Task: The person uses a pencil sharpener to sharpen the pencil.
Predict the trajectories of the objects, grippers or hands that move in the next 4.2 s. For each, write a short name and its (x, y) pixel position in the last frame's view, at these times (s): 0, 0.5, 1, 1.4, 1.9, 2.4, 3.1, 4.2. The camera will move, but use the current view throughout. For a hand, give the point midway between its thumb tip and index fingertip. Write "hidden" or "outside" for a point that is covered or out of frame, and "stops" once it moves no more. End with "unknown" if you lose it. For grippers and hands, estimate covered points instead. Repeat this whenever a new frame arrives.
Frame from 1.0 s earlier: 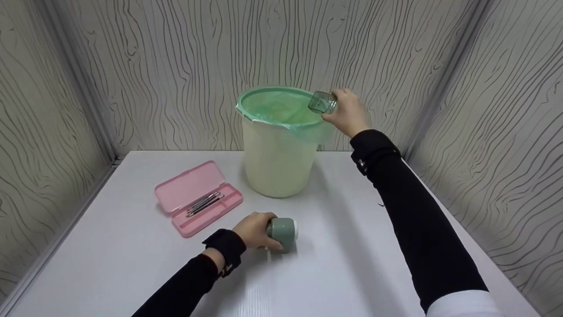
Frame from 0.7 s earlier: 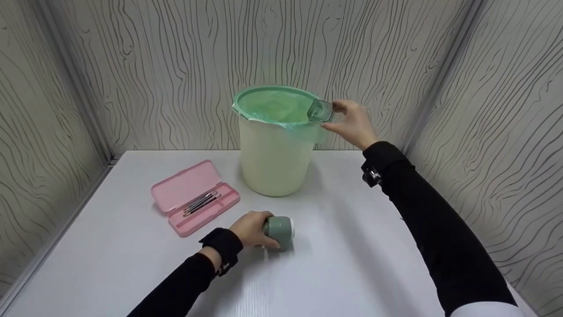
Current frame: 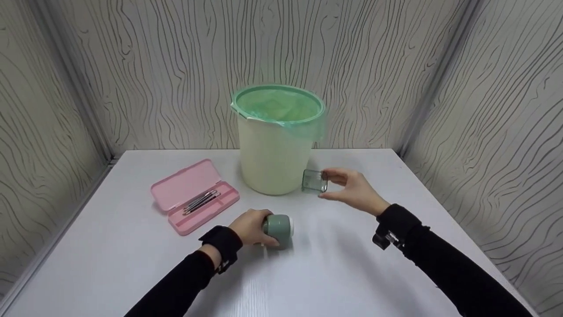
green pencil sharpener: (278, 230) (278, 230) (278, 230) (278, 230) (279, 230) (279, 230) (279, 230) (318, 208)
clear shavings drawer: (315, 181) (309, 226) (302, 238) (297, 238) (293, 238) hidden hidden hidden
left hand: (284, 239) (284, 239) (283, 239) (284, 239) (283, 239) (284, 239) (284, 240) (256, 210)
right hand: (328, 191) (321, 233) (313, 245) (308, 244) (301, 243) (292, 245) (291, 246) (330, 225)

